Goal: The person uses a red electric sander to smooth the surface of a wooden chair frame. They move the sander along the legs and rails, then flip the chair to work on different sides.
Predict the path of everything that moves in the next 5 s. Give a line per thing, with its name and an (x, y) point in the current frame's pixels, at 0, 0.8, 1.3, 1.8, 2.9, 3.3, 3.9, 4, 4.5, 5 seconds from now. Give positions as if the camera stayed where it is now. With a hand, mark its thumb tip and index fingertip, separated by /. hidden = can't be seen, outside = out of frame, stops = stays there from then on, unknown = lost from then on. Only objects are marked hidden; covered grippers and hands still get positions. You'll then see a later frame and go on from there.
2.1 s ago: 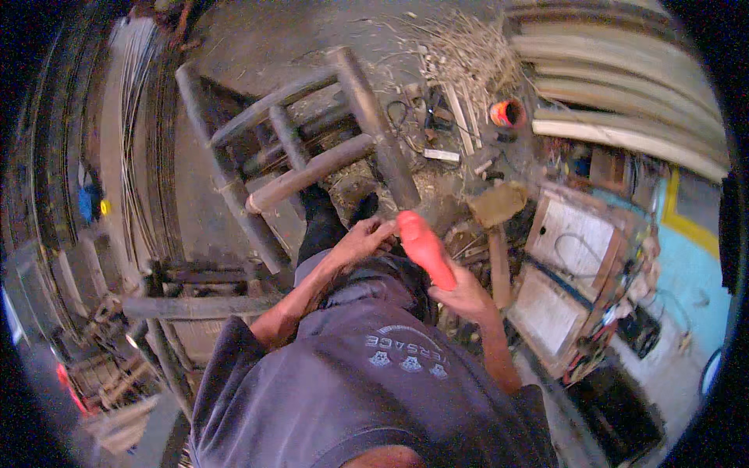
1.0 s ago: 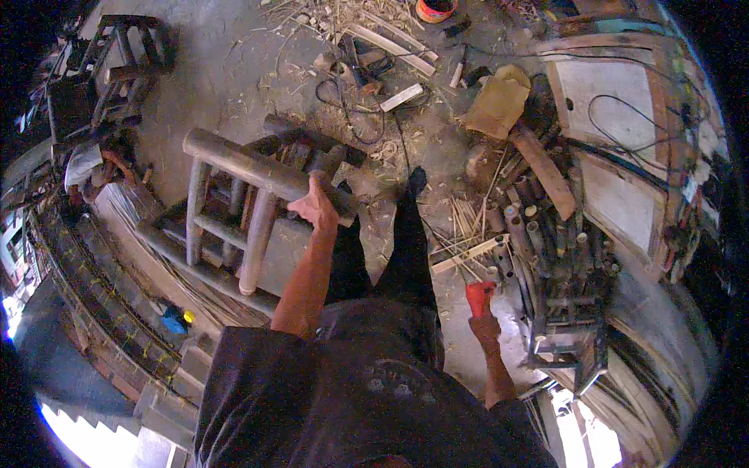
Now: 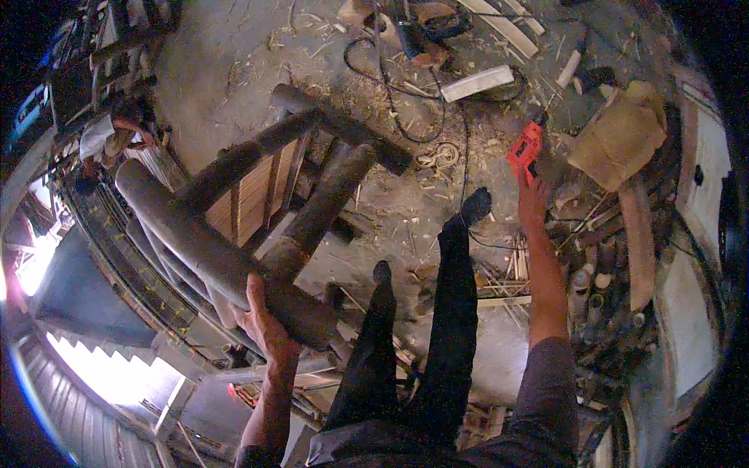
red electric drill-like power tool: (527, 147) (495, 208) stops
dark bamboo chair frame: (240, 228) (188, 309) (194, 316) (197, 294) (185, 308) (183, 303) (185, 289) (187, 285) (208, 281) (264, 251)
left hand: (255, 280)/(244, 277) (273, 299)/(260, 281) (264, 339)/(277, 320) (250, 360)/(264, 338) (262, 355)/(274, 332) (272, 341)/(279, 325) (269, 332)/(273, 334) (268, 333)/(272, 336) (275, 329)/(266, 335) (271, 337)/(263, 339)
right hand: (530, 189)/(526, 163) (290, 279)/(301, 237) (327, 258)/(279, 225) (361, 173)/(293, 75) (349, 231)/(326, 135) (332, 277)/(290, 234) (306, 271)/(336, 219) (303, 267)/(352, 224) (272, 339)/(294, 302) (304, 280)/(333, 275)

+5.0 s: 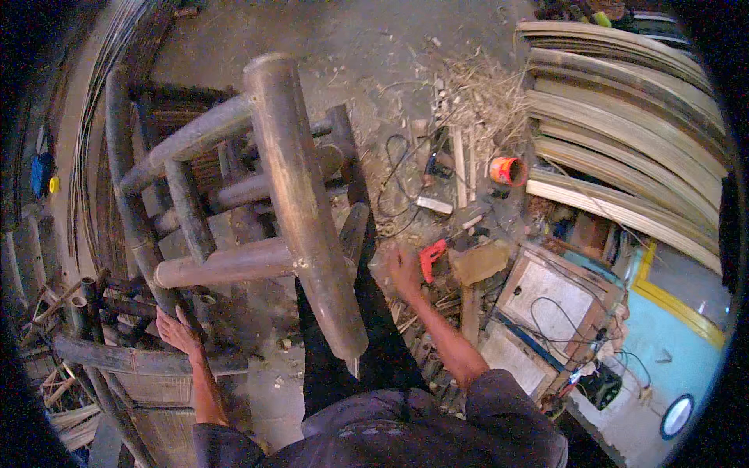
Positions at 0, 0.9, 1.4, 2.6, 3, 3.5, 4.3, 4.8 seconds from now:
dark bamboo chair frame: (222, 205) (234, 234) (222, 228) (286, 187) (301, 189) (308, 174) (307, 177) (299, 173)
right hand: (392, 245)/(390, 253) (357, 158)/(351, 171) (366, 167)/(363, 178) (442, 236)/(445, 230) (440, 240)/(436, 236) (451, 218)/(452, 225) (454, 223)/(452, 229) (439, 232)/(437, 231)

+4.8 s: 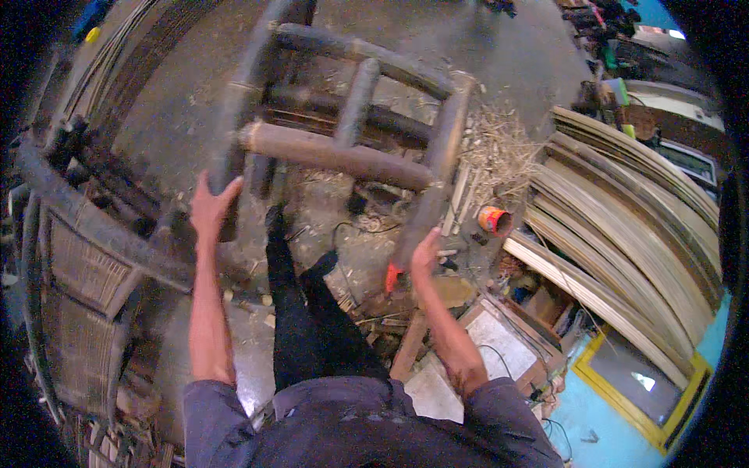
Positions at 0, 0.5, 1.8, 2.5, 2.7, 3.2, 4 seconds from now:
dark bamboo chair frame: (349, 115) (347, 105) (338, 127) (340, 129) (341, 126) (347, 102) (349, 115)
left hand: (239, 182)/(202, 174) (233, 167)/(196, 163) (229, 194)/(197, 185) (231, 198)/(199, 185) (232, 195)/(200, 184) (235, 174)/(200, 169) (249, 201)/(212, 190)
right hand: (435, 228)/(429, 231) (429, 225)/(417, 236) (422, 244)/(415, 257) (422, 242)/(414, 251) (422, 243)/(418, 253) (422, 243)/(427, 243) (424, 253)/(439, 255)

